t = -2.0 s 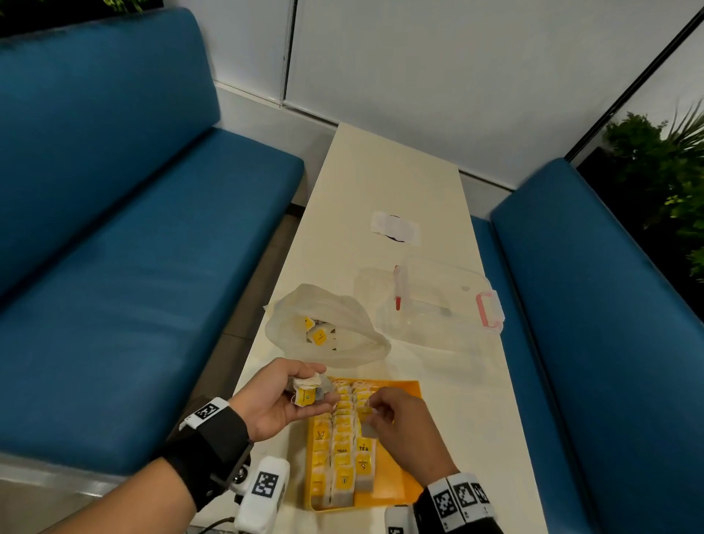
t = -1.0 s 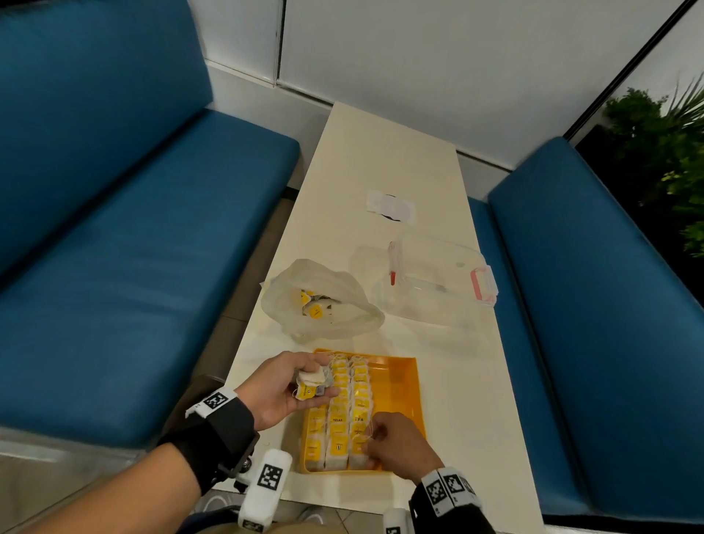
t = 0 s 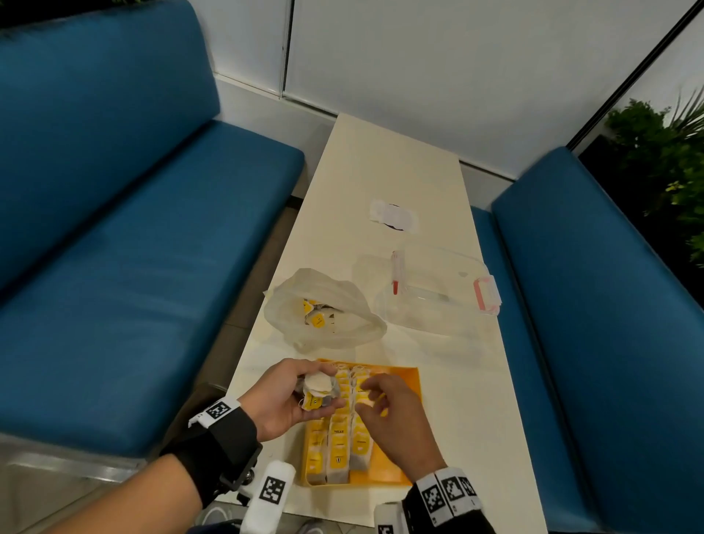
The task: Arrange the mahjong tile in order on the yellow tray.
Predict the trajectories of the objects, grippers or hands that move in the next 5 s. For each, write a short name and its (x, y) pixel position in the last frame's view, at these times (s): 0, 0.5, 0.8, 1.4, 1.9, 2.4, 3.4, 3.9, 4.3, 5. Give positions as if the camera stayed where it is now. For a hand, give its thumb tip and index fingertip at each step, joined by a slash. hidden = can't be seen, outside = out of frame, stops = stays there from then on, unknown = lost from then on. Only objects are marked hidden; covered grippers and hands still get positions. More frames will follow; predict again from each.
bunch of yellow-tagged tea bags: (319, 390) (322, 387) (317, 382) (314, 379) (315, 380) (315, 381) (315, 385) (316, 378) (291, 372) hidden
yellow-tagged tea bag: hidden hidden (338, 366) (375, 370) (369, 441) (359, 464) stops
yellow-tagged tea bag: hidden hidden hidden hidden hidden hidden hidden (336, 372) (384, 372) (376, 376)
left hand: (323, 369)/(336, 375) (327, 358)/(346, 369) (326, 356)/(339, 365) (324, 359)/(335, 364) (323, 360)/(334, 365) (323, 360)/(334, 366) (324, 370)/(342, 375) (326, 363)/(338, 363) (296, 362)/(305, 359) (322, 397)/(310, 382)
right hand: (356, 406)/(359, 389) (335, 379)/(337, 376) (352, 366)/(346, 362) (386, 365)/(386, 368) (375, 439)/(374, 435) (365, 463)/(365, 455) (325, 399)/(309, 388) (346, 366)/(336, 359) (399, 362)/(389, 362) (383, 370)/(382, 372)

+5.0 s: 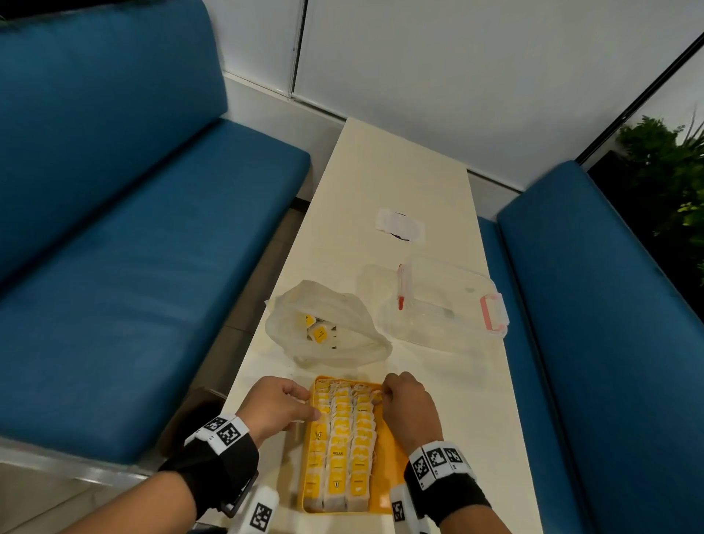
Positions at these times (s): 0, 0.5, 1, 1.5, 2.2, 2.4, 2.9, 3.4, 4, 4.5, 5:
bunch of yellow-tagged tea bags: hidden hidden (292, 405) (313, 401) (310, 389) hidden hidden hidden hidden hidden (306, 401)
yellow-tagged tea bag: hidden hidden (304, 403) (324, 393) (391, 400) (371, 406) (365, 396) (394, 415) (381, 402) (373, 404) hidden
left hand: (322, 417)/(310, 400) (319, 421)/(310, 405) (304, 382)/(314, 386) (311, 389)/(330, 382) (309, 388)/(323, 379) (317, 390)/(337, 390) (362, 405)/(357, 401) (325, 406)/(311, 412) (324, 423)/(307, 422) (317, 425)/(303, 421) (301, 388)/(320, 382)
right hand: (386, 390)/(385, 391) (378, 390)/(386, 386) (396, 390)/(394, 379) (328, 395)/(341, 396) (380, 400)/(377, 402) (384, 399)/(384, 398) (374, 400)/(375, 396) (401, 422)/(398, 418) (390, 411)/(385, 402) (380, 406)/(376, 402) (349, 406)/(344, 397)

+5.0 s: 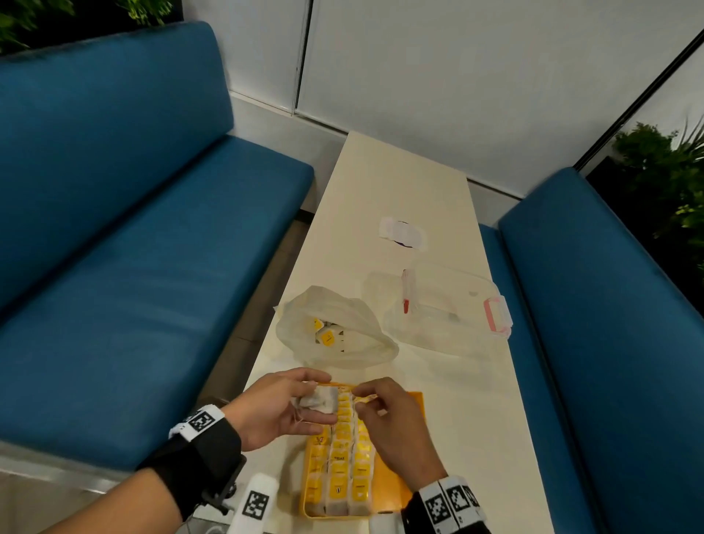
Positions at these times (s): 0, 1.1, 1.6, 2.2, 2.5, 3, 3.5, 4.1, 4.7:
yellow-tagged tea bag: hidden (375, 405) (376, 394) (391, 424) (382, 413) (380, 410) (382, 407) hidden hidden
yellow-tagged tea bag: hidden hidden hidden hidden hidden hidden hidden (330, 392) (351, 385)
left hand: (312, 388)/(330, 382) (320, 393)/(339, 394) (373, 403)/(370, 400) (327, 416)/(315, 389) (325, 417)/(315, 386) (326, 419)/(316, 387) (310, 369)/(308, 384) (335, 349)/(351, 384) (351, 375)/(356, 376)
right hand: (359, 405)/(354, 396) (384, 406)/(389, 406) (380, 400)/(378, 398) (406, 428)/(396, 424) (388, 419)/(387, 411) (388, 415)/(384, 407) (396, 408)/(394, 406) (334, 387)/(325, 376) (377, 394)/(364, 370)

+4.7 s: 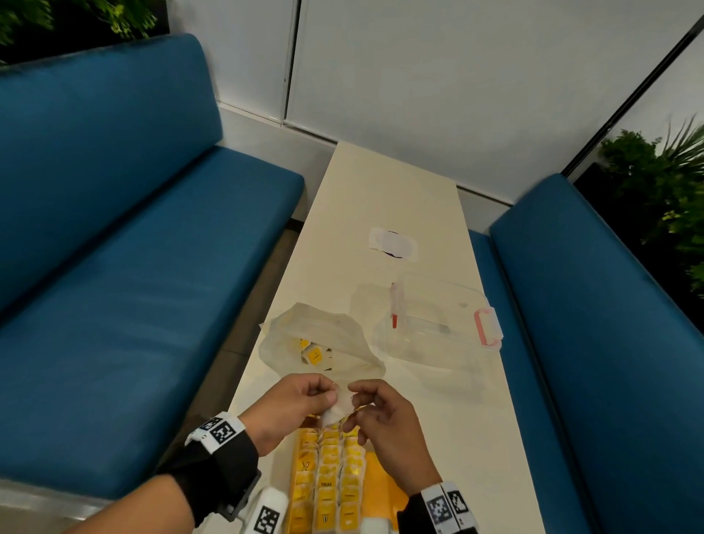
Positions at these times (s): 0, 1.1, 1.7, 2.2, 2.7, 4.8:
translucent plastic bag: (321, 345) (321, 345) (321, 345) (321, 345) (323, 345) (321, 329)
yellow-tagged tea bag: (334, 410) (383, 409) (375, 440) (371, 434) (369, 438) hidden
left hand: (336, 398)/(341, 399) (337, 407)/(328, 408) (310, 437)/(302, 409) (310, 439)/(305, 410) (287, 340)/(276, 333) unknown
right hand: (363, 417)/(349, 393) (393, 416)/(398, 412) (378, 444)/(376, 445) (376, 445)/(375, 437) (361, 370)/(380, 364) (354, 327)/(337, 315)

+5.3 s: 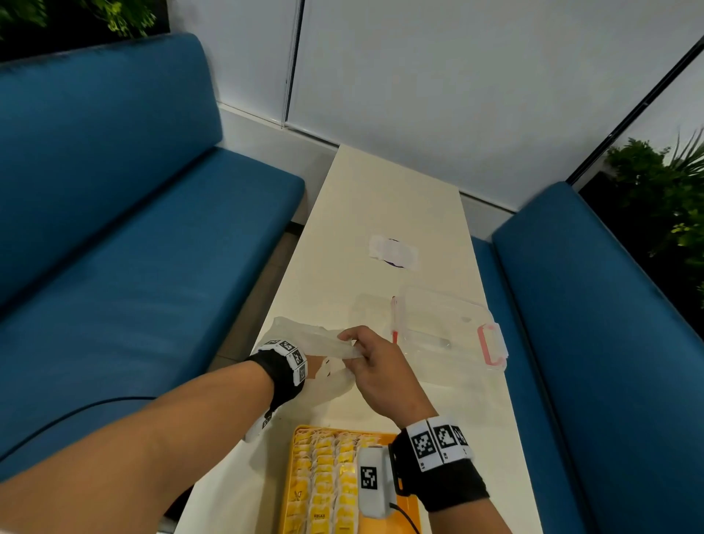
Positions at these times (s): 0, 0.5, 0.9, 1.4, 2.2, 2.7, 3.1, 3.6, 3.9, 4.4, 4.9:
translucent plastic bag: (319, 352) (325, 346) (327, 342) (316, 358) (317, 381) stops
bunch of yellow-tagged tea bags: hidden hidden (337, 362) (314, 411) (313, 468) (296, 483) (290, 476) (268, 477) (267, 479) (272, 490) (270, 491)
yellow-tagged tea bag: hidden hidden hidden hidden hidden hidden (317, 462) (359, 462) (381, 468) (375, 487) (365, 478)
right hand: (349, 355)/(337, 340) (361, 354)/(349, 342) (372, 355)/(363, 343) (367, 395)/(364, 378) (315, 468)/(308, 439) (304, 476)/(293, 466) (322, 477)/(330, 475) (370, 461)/(372, 461) (392, 460)/(393, 461) (384, 488)/(378, 472) (377, 474)/(371, 470)

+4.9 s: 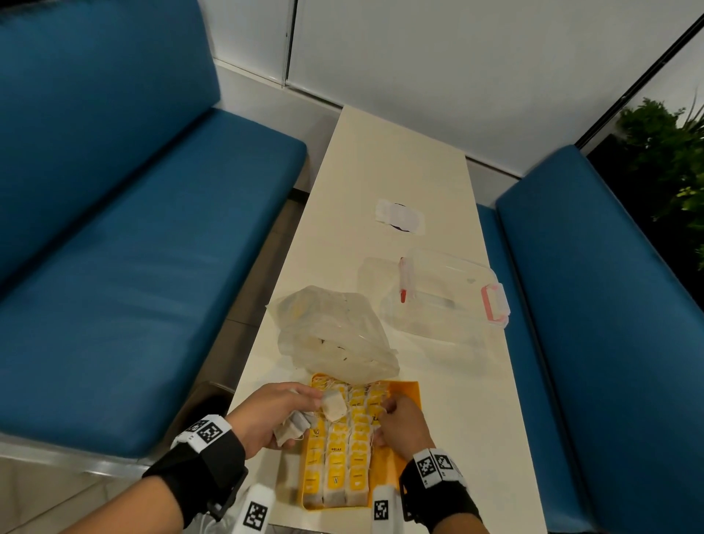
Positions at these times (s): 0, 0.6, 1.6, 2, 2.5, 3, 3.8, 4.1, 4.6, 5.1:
bunch of yellow-tagged tea bags: (294, 426) (294, 423) (291, 425) (291, 428) (289, 430) (290, 430) (308, 413) (310, 410) (308, 413) (297, 406)
yellow-tagged tea bag: (333, 405) (334, 403) (384, 382) (390, 432) (378, 434) (375, 424) hidden hidden hidden (377, 432)
yellow-tagged tea bag: hidden hidden hidden hidden hidden hidden hidden (324, 396) (329, 389) (352, 383)
left hand: (320, 404)/(325, 397) (318, 403)/(325, 398) (316, 404)/(322, 399) (318, 406)/(323, 398) (314, 409)/(321, 400) (316, 409)/(321, 402) (329, 374)/(333, 390) (331, 370)/(334, 388) (333, 395)/(331, 388) (324, 381)/(325, 381)
right hand: (387, 415)/(382, 412) (355, 422)/(340, 395) (387, 388)/(388, 384) (406, 433)/(400, 433) (381, 443)/(384, 436) (368, 425)/(376, 426) (326, 403)/(331, 391) (335, 392)/(331, 394) (335, 394)/(336, 384) (375, 376)/(360, 374)

